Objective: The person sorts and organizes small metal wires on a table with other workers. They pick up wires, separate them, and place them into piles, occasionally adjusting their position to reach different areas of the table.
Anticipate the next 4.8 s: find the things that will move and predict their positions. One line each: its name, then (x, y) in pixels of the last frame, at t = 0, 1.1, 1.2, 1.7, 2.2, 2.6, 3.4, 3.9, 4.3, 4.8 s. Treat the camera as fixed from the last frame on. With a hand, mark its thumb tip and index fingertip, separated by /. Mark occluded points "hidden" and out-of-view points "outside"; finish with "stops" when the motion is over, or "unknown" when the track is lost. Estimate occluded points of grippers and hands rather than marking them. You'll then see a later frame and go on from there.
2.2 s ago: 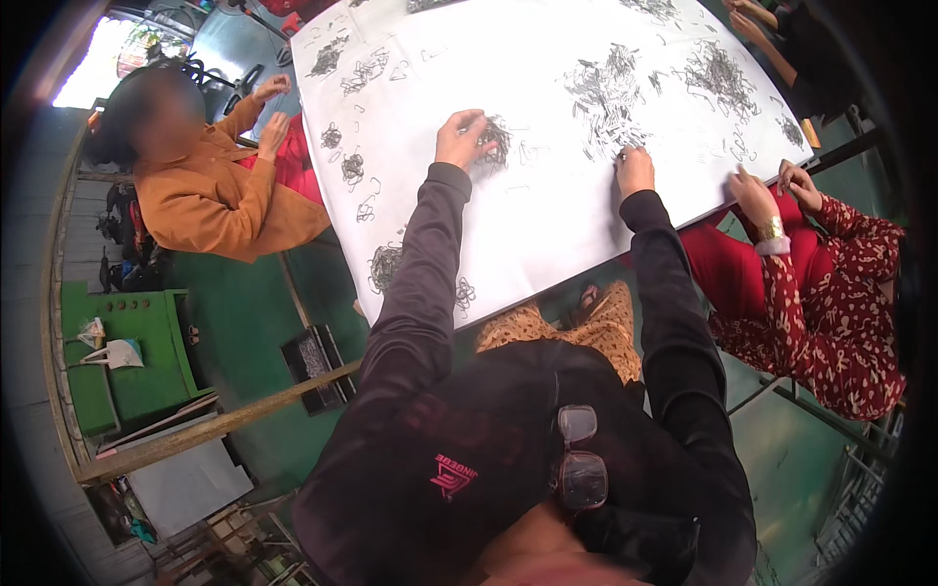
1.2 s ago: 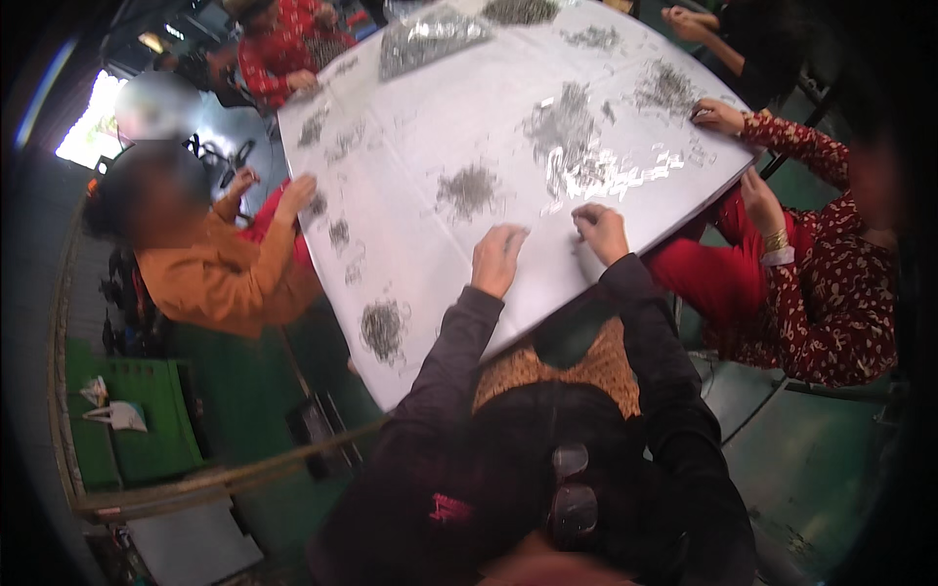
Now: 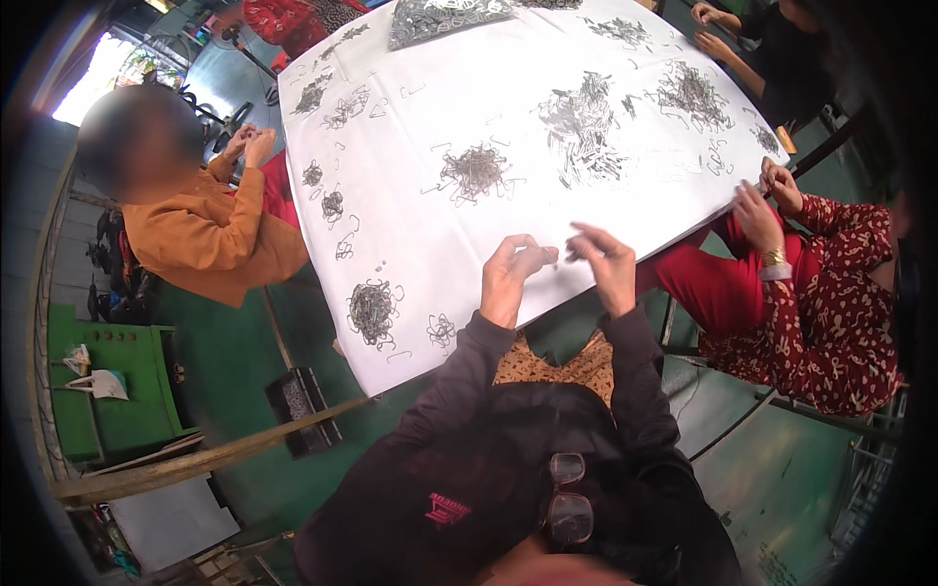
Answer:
chain of linked metal hooks and plates: (557, 259) (588, 265) (589, 266) (617, 280) (639, 310) (641, 316) (636, 296) (626, 299) (626, 300) (633, 293)
left hand: (535, 252)/(539, 248) (584, 270)/(584, 268) (582, 274)/(581, 270) (517, 194)/(510, 196) (515, 215)/(514, 202) (570, 239)/(571, 236) (631, 290)/(627, 284) (618, 299)/(614, 295) stops
right hand: (575, 240)/(571, 226) (597, 252)/(599, 232) (597, 253)/(601, 235) (629, 265)/(631, 256) (649, 302)/(651, 291) (651, 310)/(654, 300) (648, 290)/(652, 277) (637, 186)/(635, 185) (646, 257)/(642, 240) (642, 290)/(647, 273)

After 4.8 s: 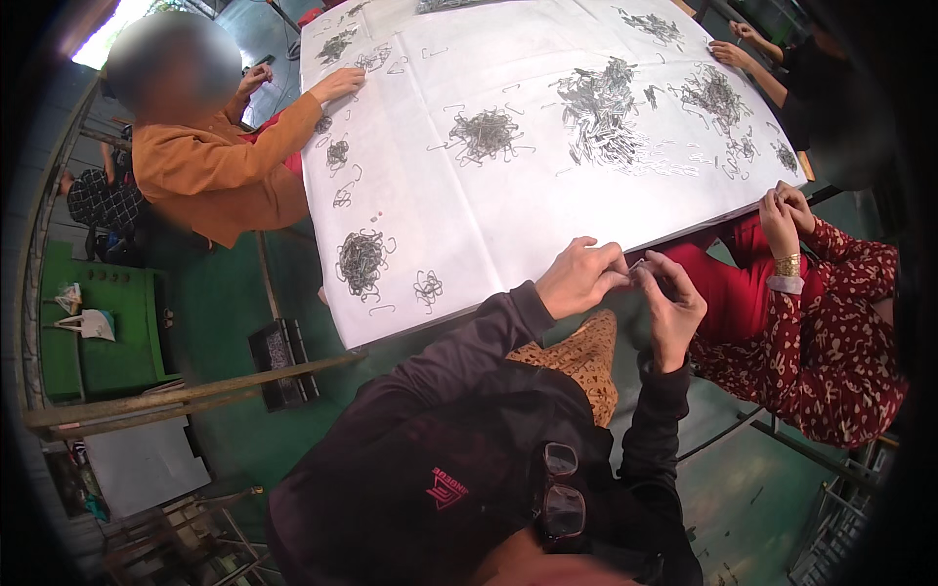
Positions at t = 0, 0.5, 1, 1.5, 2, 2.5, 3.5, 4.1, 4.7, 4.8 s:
chain of linked metal hooks and plates: (632, 274) (626, 281) (632, 291) (624, 297) (637, 287) (633, 289) (637, 261) (631, 273) (630, 295) (625, 295)
left hand: (621, 278)/(616, 274) (608, 269)/(614, 239) (530, 153)/(526, 152) (628, 249)/(631, 249) (634, 284)/(635, 280) (622, 282)/(627, 280) (624, 273)/(623, 264) (527, 158)/(515, 160) (495, 146)/(491, 145) (515, 160)/(512, 158)
right hand: (641, 272)/(649, 255) (641, 277)/(648, 264) (653, 285)/(656, 273) (642, 293)/(645, 282) (638, 298)/(643, 285) (659, 196)/(659, 182) (642, 261)/(653, 232) (649, 266)/(653, 258) (647, 286)/(650, 275) (644, 289)/(647, 277)

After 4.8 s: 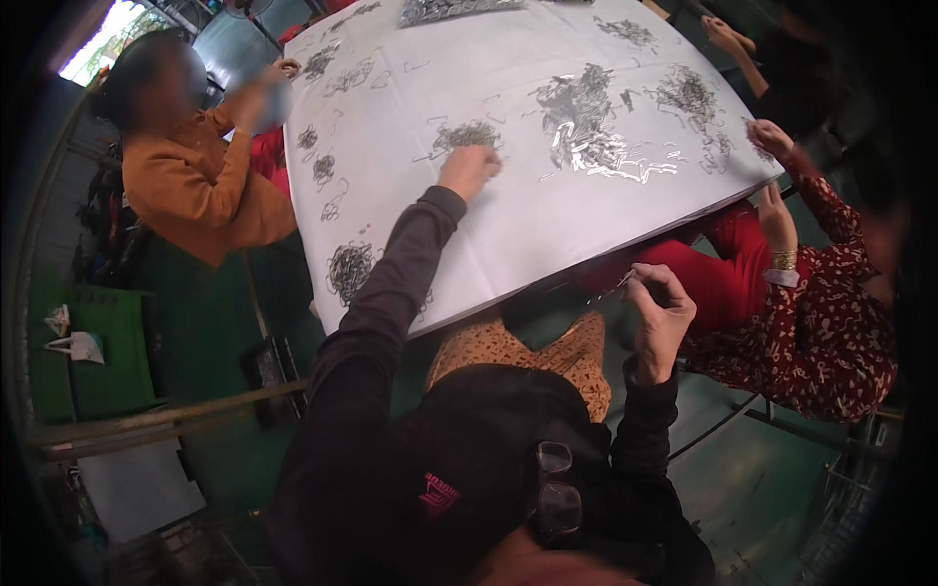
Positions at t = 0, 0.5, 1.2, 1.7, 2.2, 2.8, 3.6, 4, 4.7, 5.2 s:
chain of linked metal hooks and plates: (613, 289) (603, 290) (597, 278) (590, 277) (609, 260) (584, 282) (587, 296) (596, 296) (578, 282) (574, 274)
left hand: (498, 167)/(495, 166) (610, 279)/(610, 272) (591, 274)/(590, 273) (585, 277)/(582, 269) (598, 267)/(597, 258) (486, 178)/(486, 169) (516, 187)/(514, 183) (598, 293)/(596, 286) (571, 282)/(569, 277) (570, 277)/(570, 271)
right hand: (630, 281)/(633, 269) (616, 284)/(618, 272) (609, 176)/(604, 170) (603, 173)/(598, 168) (619, 259)/(625, 240) (610, 274)/(612, 263) (614, 290)/(617, 279) (603, 295)/(606, 284) (554, 171)/(545, 162) (578, 220)/(574, 204)

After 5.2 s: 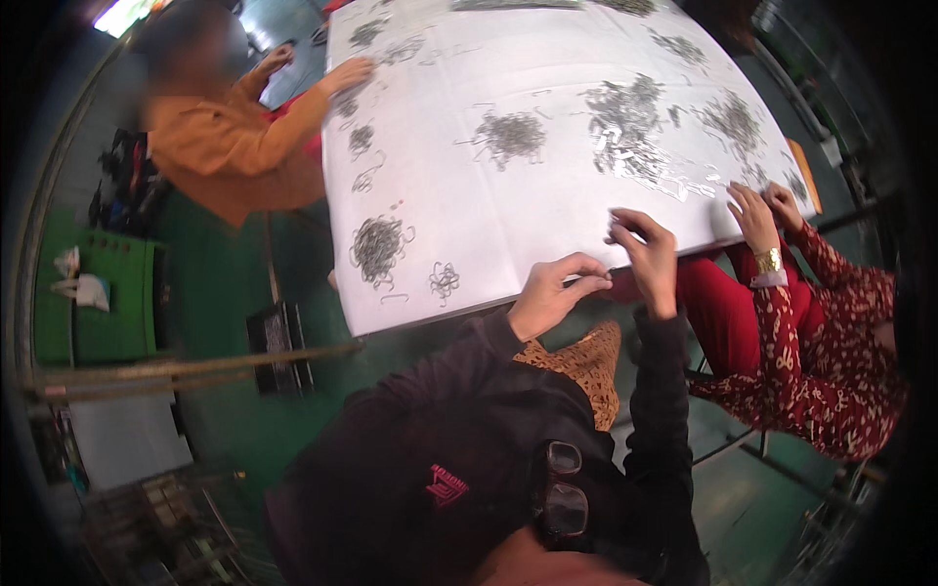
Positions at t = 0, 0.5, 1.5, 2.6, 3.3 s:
chain of linked metal hooks and plates: (607, 280) (626, 264) (598, 301) (623, 300) (621, 299)
left hand: (603, 282)/(603, 277) (615, 271)/(613, 260) (523, 184)/(525, 180) (616, 295)/(612, 290) (618, 297)/(613, 290)
right hand: (616, 227)/(614, 210) (638, 265)/(645, 247) (618, 291)/(623, 279) (648, 172)/(647, 169) (647, 179)/(646, 170)

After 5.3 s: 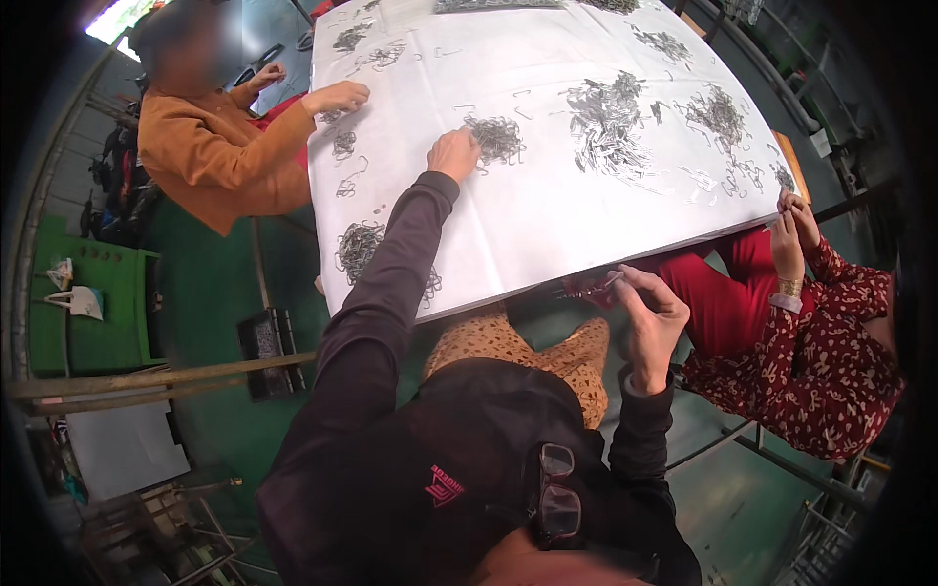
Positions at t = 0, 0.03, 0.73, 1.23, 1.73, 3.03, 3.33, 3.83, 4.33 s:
chain of linked metal hooks and plates: (592, 289) (591, 288) (595, 297) (586, 293) (586, 289) (600, 276) (585, 281) (604, 264) (581, 268)
left hand: (476, 147)/(470, 145) (475, 146)/(469, 143) (451, 171)/(448, 165) (464, 160)/(459, 156) (448, 123)/(446, 122) (596, 266)/(599, 264) (587, 276)/(587, 271) (599, 266)/(598, 258) (546, 216)/(543, 193)
right hand: (619, 282)/(622, 265) (620, 282)/(622, 265) (620, 288)/(620, 272) (610, 286)/(611, 269) (607, 285)/(607, 270) (640, 222)/(641, 210) (608, 192)/(607, 191) (616, 256)/(618, 236) (611, 254)/(615, 241)

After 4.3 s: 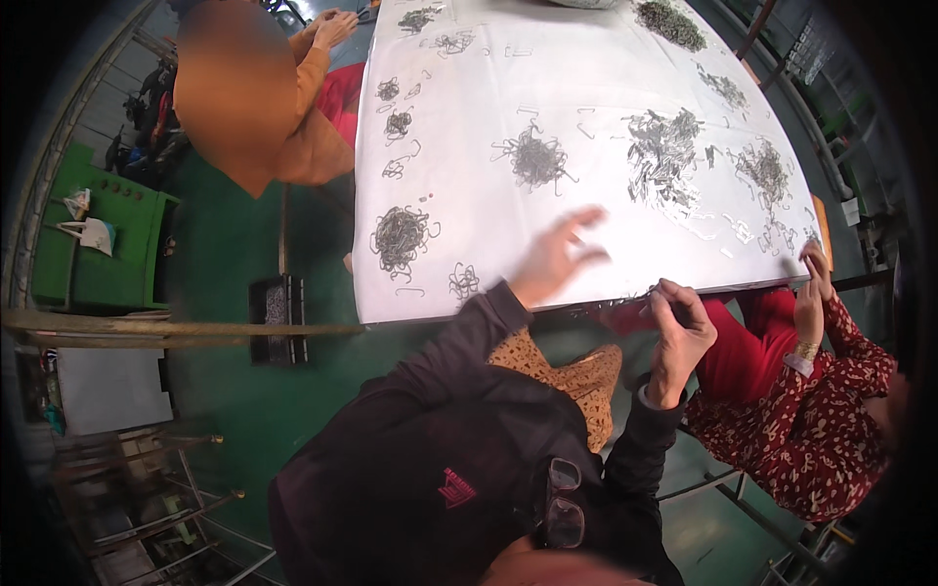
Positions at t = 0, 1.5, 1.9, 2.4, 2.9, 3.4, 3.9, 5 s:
chain of linked metal hooks and plates: (623, 303) (647, 322) (644, 318) (640, 319) (641, 323) (660, 308) (650, 308) (649, 326)
left hand: (597, 245)/(597, 221) (646, 315)/(648, 310) (640, 318)/(638, 313) (631, 321)/(634, 316) (634, 323)/(635, 317) (646, 317)/(650, 306) (631, 313)/(633, 303) (547, 164)/(543, 158)
right hand: (654, 295)/(660, 284) (655, 325)/(661, 309) (673, 219)/(670, 212) (660, 225)/(656, 223) (657, 235)/(657, 227) (673, 310)/(682, 291) (663, 312)/(674, 300) (676, 314)/(680, 300)

